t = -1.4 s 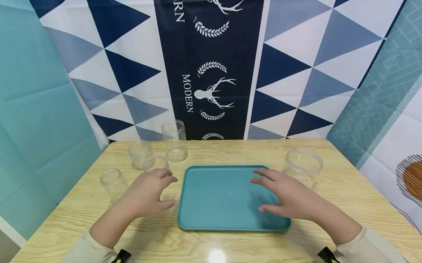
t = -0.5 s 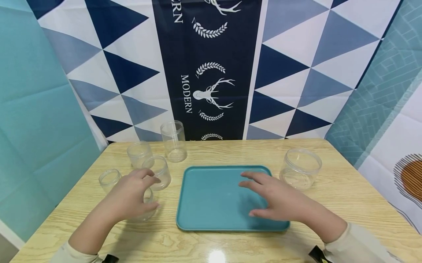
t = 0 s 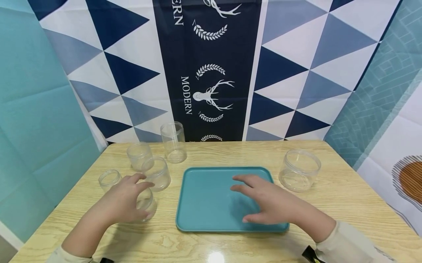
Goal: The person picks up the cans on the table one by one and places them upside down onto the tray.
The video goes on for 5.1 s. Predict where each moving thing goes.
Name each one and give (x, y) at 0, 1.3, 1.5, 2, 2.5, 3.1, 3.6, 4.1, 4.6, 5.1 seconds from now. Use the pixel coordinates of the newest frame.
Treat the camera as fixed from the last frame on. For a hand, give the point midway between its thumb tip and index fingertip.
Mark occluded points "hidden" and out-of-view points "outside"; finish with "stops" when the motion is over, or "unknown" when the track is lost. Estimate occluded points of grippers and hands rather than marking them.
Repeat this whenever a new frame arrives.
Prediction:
short clear plastic can: (142, 205) (146, 207) (149, 205) (160, 200) (171, 193) (187, 191) (204, 189) (219, 190) (229, 192) (238, 189)
left hand: (158, 199) (156, 204) (159, 201) (169, 198) (180, 195) (197, 196) (214, 196) (228, 199) (235, 202) (231, 199)
right hand: (244, 204) (230, 208) (228, 207) (229, 198) (235, 187) (236, 186) (238, 184) (239, 179) (242, 180) (252, 177)

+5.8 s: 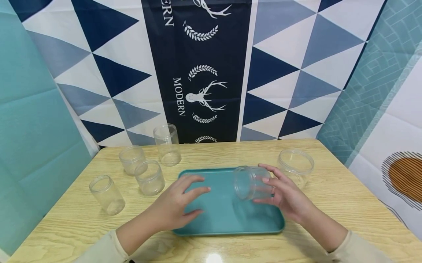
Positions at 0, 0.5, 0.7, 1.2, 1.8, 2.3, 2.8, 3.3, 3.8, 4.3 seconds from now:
short clear plastic can: (252, 183) (261, 178) (262, 174) (258, 171) (257, 169) (257, 172) (253, 177) stops
left hand: (213, 201) (194, 200) (189, 199) (187, 199) (183, 199) stops
right hand: (267, 172) (275, 167) (275, 164) (270, 165) (265, 167) (262, 173) (256, 175) stops

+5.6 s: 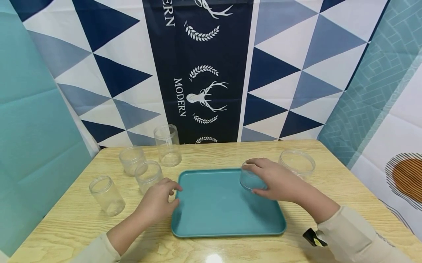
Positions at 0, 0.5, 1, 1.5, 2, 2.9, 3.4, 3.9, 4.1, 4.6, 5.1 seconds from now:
medium clear plastic can: (150, 178) (150, 178) (150, 178) (150, 178) (150, 178) (151, 179) (152, 180) (159, 176) (163, 174) (172, 170) (182, 169)
left hand: (186, 196) (181, 193) (173, 184) (166, 180) (161, 175) (161, 172) (163, 173) (167, 169) (169, 168) (178, 166) (189, 167)
right hand: (254, 179) (244, 181) (234, 181) (226, 183) (217, 185) (204, 183) (198, 185) (201, 186) (203, 182) (207, 175) (213, 169)

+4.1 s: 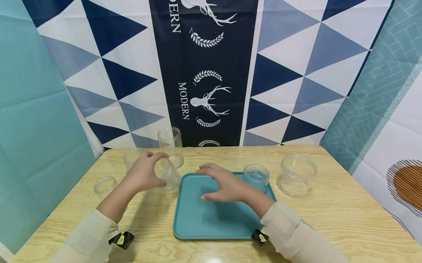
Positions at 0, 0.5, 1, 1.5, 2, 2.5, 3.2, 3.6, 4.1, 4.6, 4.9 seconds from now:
medium clear plastic can: (166, 175) (175, 171) (186, 171) (200, 169) (213, 169) (220, 170) (235, 169) (239, 168) (238, 167) (236, 165) (236, 163)
left hand: (173, 170) (181, 168) (192, 169) (207, 169) (219, 170) (228, 172) (218, 175) (206, 182) (194, 193) (187, 193) (187, 195)
right hand: (205, 184) (209, 177) (215, 171) (223, 163) (230, 159) (236, 162) (252, 160) (255, 159) (253, 158) (249, 156) (247, 157)

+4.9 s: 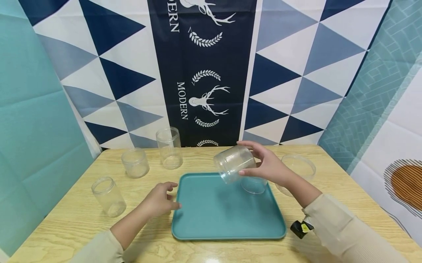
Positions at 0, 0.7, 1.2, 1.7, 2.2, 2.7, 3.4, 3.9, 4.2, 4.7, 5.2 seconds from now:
medium clear plastic can: (235, 164) (229, 166) (225, 170) (223, 176) stops
right hand: (246, 157) (235, 163) (231, 168) (227, 174) (225, 179) (222, 181) (222, 182) (222, 181) (221, 180) (220, 179) (212, 184)

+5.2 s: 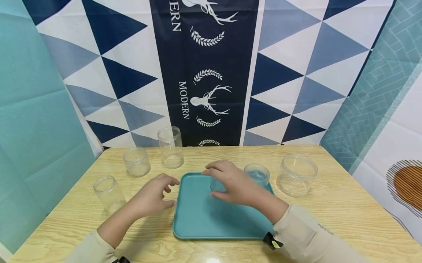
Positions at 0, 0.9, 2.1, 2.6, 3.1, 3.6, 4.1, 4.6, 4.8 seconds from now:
slim clear plastic can: (110, 195) (110, 195) (110, 195) (111, 195) (114, 195) (124, 192) (136, 188) (145, 182) (153, 179)
left hand: (184, 193) (166, 191) (124, 183) (123, 185) (123, 186) (132, 183) (144, 180) (154, 179) (159, 178)
right hand: (213, 184) (197, 189) (186, 195) (181, 197) (175, 197) (173, 194) (175, 190) (179, 185) (181, 181)

